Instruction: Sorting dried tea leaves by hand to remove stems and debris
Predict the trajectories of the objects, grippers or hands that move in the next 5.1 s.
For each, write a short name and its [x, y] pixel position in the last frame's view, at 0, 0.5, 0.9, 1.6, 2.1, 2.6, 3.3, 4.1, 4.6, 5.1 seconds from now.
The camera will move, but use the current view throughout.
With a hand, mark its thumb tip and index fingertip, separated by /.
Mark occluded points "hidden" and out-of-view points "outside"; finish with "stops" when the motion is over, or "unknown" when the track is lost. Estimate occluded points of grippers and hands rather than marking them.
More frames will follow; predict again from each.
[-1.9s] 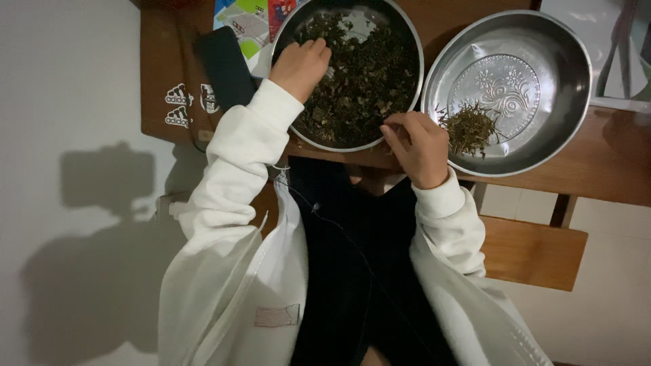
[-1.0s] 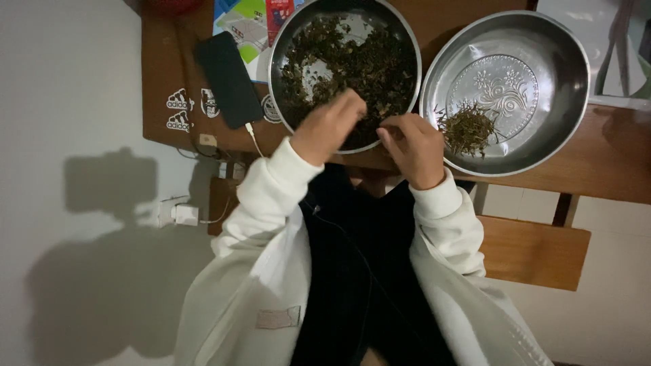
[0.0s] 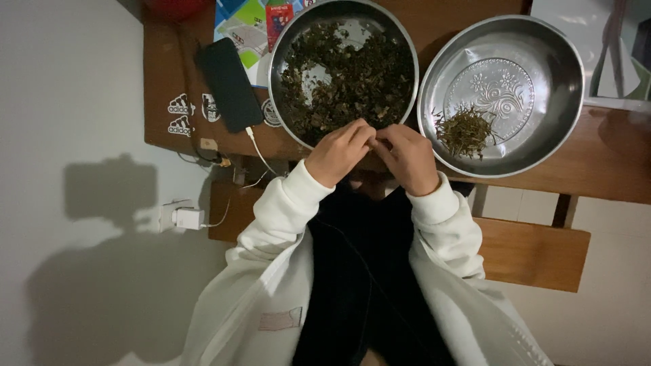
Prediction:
left hand: [366, 136]/[371, 136] [373, 139]/[370, 137] [373, 138]/[371, 138] [332, 130]/[323, 119] [332, 123]/[324, 116] [309, 120]/[305, 123] [302, 130]/[298, 132] [302, 130]/[297, 132] [293, 132]/[288, 131] [295, 133]/[289, 134]
right hand: [372, 141]/[374, 136] [376, 139]/[377, 132] [377, 140]/[379, 135] [470, 116]/[471, 115] [389, 125]/[390, 119] [354, 129]/[357, 120] [334, 127]/[335, 123] [334, 122]/[333, 118] [313, 99]/[317, 104] [313, 100]/[312, 99]

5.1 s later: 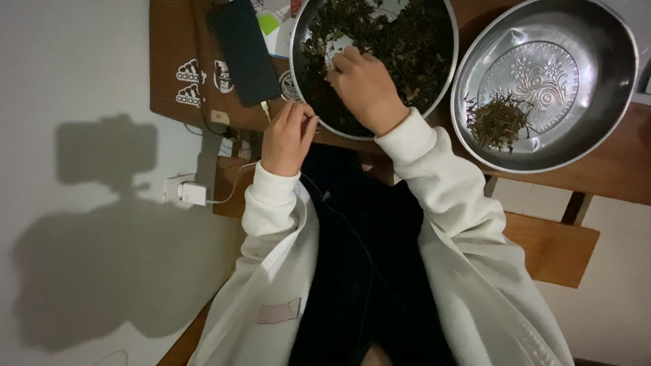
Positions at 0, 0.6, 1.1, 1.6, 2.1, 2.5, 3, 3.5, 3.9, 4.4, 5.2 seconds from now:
small dried tea stem: hidden hidden [328, 75] [355, 90] [381, 97] [386, 97] [388, 98] [386, 98] [397, 102] hidden hidden
left hand: [315, 117]/[310, 118] [314, 116]/[310, 118] [316, 117]/[311, 118] [350, 105]/[343, 101] [380, 98]/[377, 98] [382, 94]/[381, 98] [384, 95]/[382, 101] [378, 94]/[377, 101] [375, 93]/[376, 103] [383, 99]/[381, 109] [400, 114]/[396, 124]
right hand: [336, 81]/[336, 80] [330, 76]/[335, 78] [335, 75]/[337, 79] [361, 89]/[363, 86] [385, 95]/[383, 94] [391, 97]/[391, 93] [391, 99]/[392, 92] [393, 98]/[391, 97] [404, 99]/[402, 97] [473, 92]/[464, 90] [409, 121]/[409, 121]

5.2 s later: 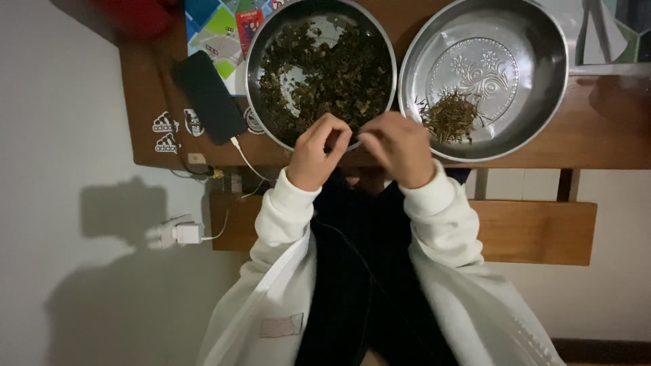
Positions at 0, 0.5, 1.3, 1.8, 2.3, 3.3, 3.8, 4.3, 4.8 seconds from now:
small dried tea stem: hidden hidden hidden hidden hidden hidden [322, 50] [343, 89] [368, 129]
left hand: [348, 126]/[348, 135] [354, 128]/[353, 138] [328, 106]/[319, 109] [312, 70]/[309, 70] [310, 68]/[311, 70] [312, 71]/[315, 71] [316, 72]/[316, 63] [337, 98]/[338, 87] [362, 133]/[366, 124]
right hand: [360, 131]/[361, 131] [366, 131]/[368, 131] [457, 103]/[465, 108] [448, 104]/[453, 105] [444, 106]/[449, 106] [444, 109]/[446, 106] [442, 108]/[445, 106] [398, 117]/[405, 113] [367, 131]/[370, 126]

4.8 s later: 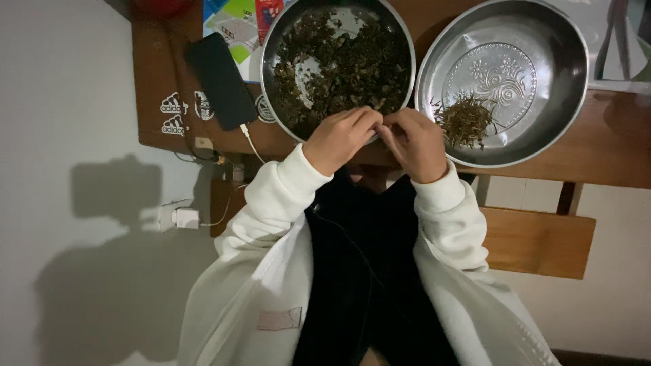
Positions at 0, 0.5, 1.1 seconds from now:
left hand: [373, 128]/[379, 119] [380, 124]/[383, 110] [328, 70]/[322, 57]
right hand: [379, 127]/[382, 122] [393, 122]/[394, 119] [469, 102]/[468, 101]

